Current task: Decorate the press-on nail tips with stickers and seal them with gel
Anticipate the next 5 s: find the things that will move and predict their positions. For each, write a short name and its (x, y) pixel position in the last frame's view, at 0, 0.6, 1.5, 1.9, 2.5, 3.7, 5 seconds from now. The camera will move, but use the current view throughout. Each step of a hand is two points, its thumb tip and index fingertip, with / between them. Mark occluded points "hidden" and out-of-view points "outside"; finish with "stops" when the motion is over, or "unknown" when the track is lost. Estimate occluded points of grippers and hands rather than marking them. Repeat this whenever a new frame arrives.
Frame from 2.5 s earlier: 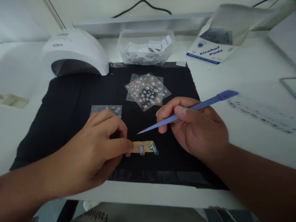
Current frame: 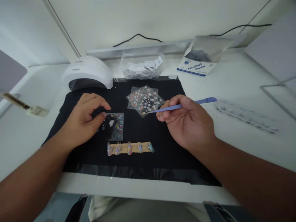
purple tweezers: (181, 106) (189, 104) (183, 104) (187, 105) (184, 109) hidden hidden
clear sheet of colorful nail stickers: (111, 126) (111, 126) (111, 126) (112, 125) (112, 124) hidden (156, 123)
left hand: (104, 112)/(110, 111) (104, 132)/(108, 107) (106, 131)/(110, 112) (106, 130)/(112, 112) (108, 126)/(111, 113) (147, 129)/(138, 107) (139, 141)/(145, 125)

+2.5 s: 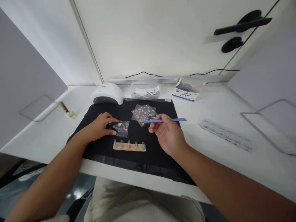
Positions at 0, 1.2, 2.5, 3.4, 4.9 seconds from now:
purple tweezers: (165, 121) (178, 133) (167, 133) (169, 128) (168, 134)
clear sheet of colorful nail stickers: (119, 128) (150, 112) (141, 119) (142, 116) (137, 123)
left hand: (115, 131)/(119, 122) (140, 127)/(136, 115) (135, 136)/(139, 125) (135, 138)/(136, 120) (135, 133)/(136, 123)
right hand: (162, 114)/(158, 119) (181, 129)/(165, 132) (173, 138)/(153, 132) (175, 127)/(158, 127) (175, 139)/(154, 135)

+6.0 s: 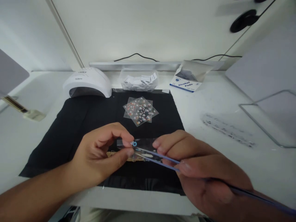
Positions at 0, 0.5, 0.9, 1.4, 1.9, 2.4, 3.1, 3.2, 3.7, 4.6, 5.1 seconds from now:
purple tweezers: (210, 178) (210, 178) (212, 179) (211, 178) (212, 178) (215, 178) (213, 177) (213, 177) (215, 178) (217, 182) (215, 182)
clear sheet of colorful nail stickers: (141, 148) (142, 154) (142, 155) (142, 157) (142, 159) stops
small blue nail sticker: (134, 144) (136, 149) (137, 151) (137, 151) (137, 150) (137, 152) (137, 152) (137, 152) (137, 153) (137, 152) (139, 155)
left hand: (131, 150)/(135, 143) (132, 151)/(134, 151) (133, 152)/(134, 153) (133, 153)/(135, 153) (133, 153)/(135, 152) (134, 153)/(136, 153) (134, 154)/(135, 154) (134, 155)/(134, 154) (133, 153)/(136, 153) (133, 155)/(135, 154) (132, 157)/(136, 157)
right hand: (226, 201)/(182, 173) (215, 195)/(181, 174) (214, 191)/(180, 172) (219, 193)/(180, 174) (216, 192)/(180, 172) (216, 188)/(180, 172) (219, 187)/(180, 174) (218, 186)/(180, 172) (223, 191)/(182, 178) (225, 200)/(186, 180) (221, 196)/(183, 180)

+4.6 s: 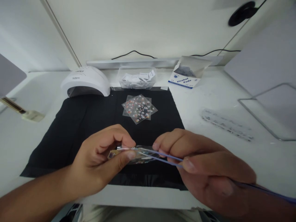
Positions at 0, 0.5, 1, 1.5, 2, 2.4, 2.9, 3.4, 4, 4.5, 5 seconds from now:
purple tweezers: (213, 175) (211, 174) (208, 171) (208, 176) (203, 167) (202, 165) (202, 165) (195, 170) (196, 173) (195, 175) (206, 160)
clear sheet of colorful nail stickers: (141, 155) (141, 156) (140, 161) (137, 168) (137, 171) (137, 171) (133, 172) (131, 171) (127, 174) (126, 170) (112, 122)
small blue nail sticker: (136, 149) (137, 151) (135, 150) (135, 150) (136, 151) (138, 152) (137, 155) (132, 160) (131, 162) (130, 167) (133, 166)
left hand: (131, 152)/(134, 151) (131, 154)/(134, 154) (131, 154)/(137, 150) (129, 154)/(130, 151) (132, 154)/(135, 154) (133, 157)/(136, 157) (134, 157)/(138, 150) (134, 147)/(130, 159) (133, 144)/(129, 154) (132, 141)/(129, 150) (106, 104)/(104, 107)
right hand: (221, 192)/(182, 173) (217, 188)/(179, 173) (227, 186)/(183, 176) (225, 189)/(179, 178) unknown

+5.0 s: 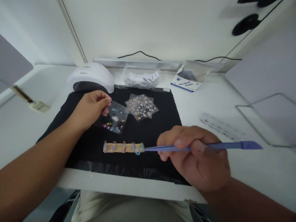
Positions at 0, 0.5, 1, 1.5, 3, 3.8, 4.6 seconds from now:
purple tweezers: (203, 147) (197, 145) (187, 137) (188, 139) stops
small blue nail sticker: (138, 152) (147, 147) (145, 147) stops
left hand: (111, 100)/(109, 103) (132, 138)/(133, 132) (143, 152)/(140, 149) stops
right hand: (195, 138)/(178, 148) (184, 137)/(174, 144) (177, 133)/(168, 141) (174, 135)/(167, 144) (174, 138)/(165, 144) (174, 136)/(165, 146) (176, 134)/(166, 142)

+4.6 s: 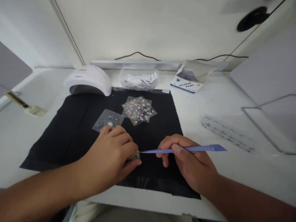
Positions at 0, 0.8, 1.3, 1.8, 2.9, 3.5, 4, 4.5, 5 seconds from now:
purple tweezers: (184, 149) (181, 148) (181, 151) (194, 137) (155, 155) (155, 155) (155, 151) (181, 143) (190, 144)
left hand: (137, 157)/(136, 155) (137, 156)/(136, 155) (137, 156)/(136, 155) (136, 156)/(137, 152) (133, 154)/(140, 162) (132, 150)/(139, 159) (133, 152)/(141, 159) (78, 89)/(89, 89) (101, 104)/(107, 100)
right hand: (171, 142)/(161, 150) (168, 142)/(160, 151) (164, 145)/(158, 155) (192, 129)/(175, 132) (136, 161)/(152, 163) (139, 159)/(151, 161) (140, 157)/(151, 160) (172, 142)/(158, 136) (192, 137)/(171, 126)

